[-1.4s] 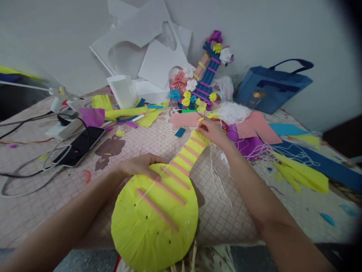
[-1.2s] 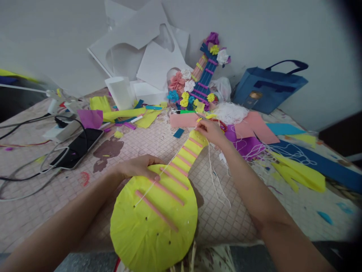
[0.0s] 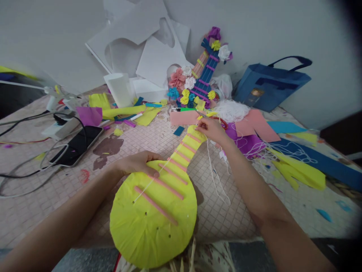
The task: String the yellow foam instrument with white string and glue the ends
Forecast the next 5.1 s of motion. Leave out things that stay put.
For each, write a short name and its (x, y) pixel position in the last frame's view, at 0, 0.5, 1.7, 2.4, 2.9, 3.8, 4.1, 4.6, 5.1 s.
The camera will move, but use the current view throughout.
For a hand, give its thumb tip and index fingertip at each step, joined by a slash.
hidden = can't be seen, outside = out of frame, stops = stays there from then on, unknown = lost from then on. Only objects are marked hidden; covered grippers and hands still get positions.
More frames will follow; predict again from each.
yellow foam instrument: (160, 196) (161, 196) (158, 181) (147, 145) (144, 121) (173, 144) (170, 150) (171, 149) (171, 129)
length of white string: (209, 154) (209, 155) (208, 149) (217, 143) (214, 142) (208, 150) (209, 153) stops
thin wooden skewer: hidden hidden hidden (219, 125) (220, 133) (221, 128) stops
left hand: (159, 178)/(169, 170) (159, 178)/(169, 170) (155, 166)/(163, 158) (137, 132)/(143, 129) (134, 125)/(136, 117) (149, 152)/(158, 147) (154, 157)/(160, 154) (155, 159)/(162, 154) (146, 138)/(149, 133)
right hand: (197, 129)/(199, 129) (197, 127)/(199, 128) (200, 123)/(201, 124) (220, 107)/(222, 108) (214, 112)/(217, 113) (211, 151)/(213, 153) stops

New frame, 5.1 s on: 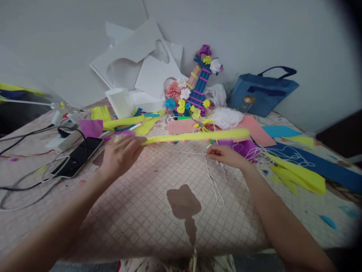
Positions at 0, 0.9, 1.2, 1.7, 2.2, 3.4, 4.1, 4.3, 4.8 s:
yellow foam instrument: (167, 138) (153, 176) (154, 178) (154, 179) (154, 182) (154, 179) stops
length of white string: (206, 159) (206, 158) (205, 158) (204, 157) (197, 151) (194, 153) (198, 158) (200, 164) (199, 159)
left hand: (143, 147)/(146, 143) (152, 158)/(153, 161) (152, 159)/(152, 163) (152, 158)/(150, 163) (151, 161)/(153, 164) (151, 161)/(152, 162) (150, 156)/(149, 160) stops

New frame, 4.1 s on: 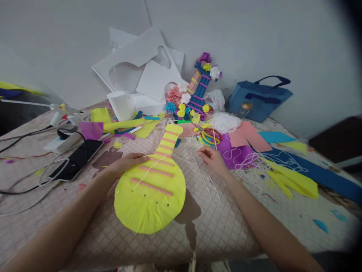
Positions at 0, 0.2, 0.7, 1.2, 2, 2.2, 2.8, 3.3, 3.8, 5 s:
yellow foam instrument: (154, 180) (154, 180) (154, 180) (154, 179) (153, 179) (154, 179) (151, 180) (154, 179) (157, 137) (169, 167)
left hand: (152, 159)/(150, 163) (151, 160)/(149, 164) (152, 160)/(150, 164) (152, 159)/(153, 162) (152, 159)/(154, 162) (152, 159)/(153, 161) (151, 156)/(152, 161) (151, 157)/(150, 162) (145, 137)/(142, 136) (147, 183)/(147, 166)
right hand: (199, 153)/(199, 154) (191, 160)/(191, 160) (211, 147)/(208, 148) (207, 147)/(204, 148) (209, 150)/(207, 154) (212, 149)/(210, 149) (209, 148)/(208, 152) (201, 137)/(201, 128) (182, 146)/(181, 145) (216, 195)/(209, 193)

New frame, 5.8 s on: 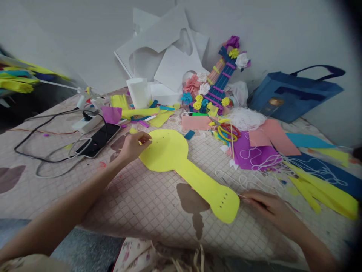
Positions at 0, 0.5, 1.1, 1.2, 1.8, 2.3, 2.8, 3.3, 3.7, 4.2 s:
yellow foam instrument: (181, 162) (181, 162) (182, 163) (182, 163) (181, 164) (181, 164) (182, 163) (182, 165) (180, 169) (178, 170)
length of white string: (229, 185) (233, 188) (233, 184) (231, 183) (155, 143) (154, 143) (163, 144) (163, 144) (163, 144) (221, 186)
left hand: (150, 142)/(150, 141) (152, 144)/(153, 142) (153, 145)/(153, 143) (153, 145)/(154, 145) (152, 145)/(152, 142) (150, 144)/(150, 143) (150, 160)/(154, 152) (149, 173)/(156, 157) (148, 176)/(155, 160) (148, 177)/(155, 159)
right hand: (246, 200)/(240, 202) (262, 209)/(252, 205) (247, 188)/(238, 179) (234, 182)/(225, 176) (166, 145)/(159, 143) (164, 144)/(158, 145) (168, 138)/(162, 136) (173, 135)/(168, 130) (167, 133)/(162, 129) (162, 149)/(155, 148)

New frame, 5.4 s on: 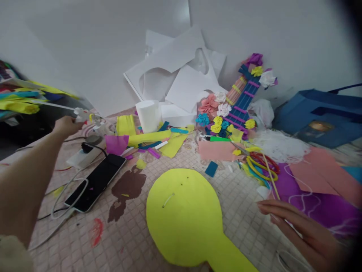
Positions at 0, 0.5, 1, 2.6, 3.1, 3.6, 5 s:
yellow foam instrument: (198, 233) (198, 233) (209, 237) (209, 241) stops
length of white string: (286, 261) (286, 261) (165, 190) (161, 191) (160, 191) (164, 194) (164, 194)
white hot glue gun: (80, 115) (93, 140) (115, 186) (150, 192) hidden hidden (124, 173)

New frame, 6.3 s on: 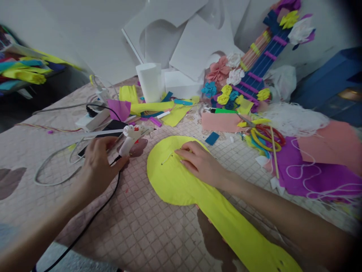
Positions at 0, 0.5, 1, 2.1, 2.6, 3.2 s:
length of white string: (167, 159) (169, 156) (169, 157) (165, 160) (161, 164) (166, 166)
left hand: (128, 156)/(118, 143) (166, 164)/(163, 162) (162, 161)/(162, 164) (158, 163)/(158, 167) (155, 163)/(156, 165) (139, 161)/(139, 160)
right hand: (183, 161)/(175, 156) (181, 157)/(174, 155) (181, 159)/(174, 158) (176, 162)/(169, 162) (175, 171)/(167, 170) (185, 164)/(174, 161)

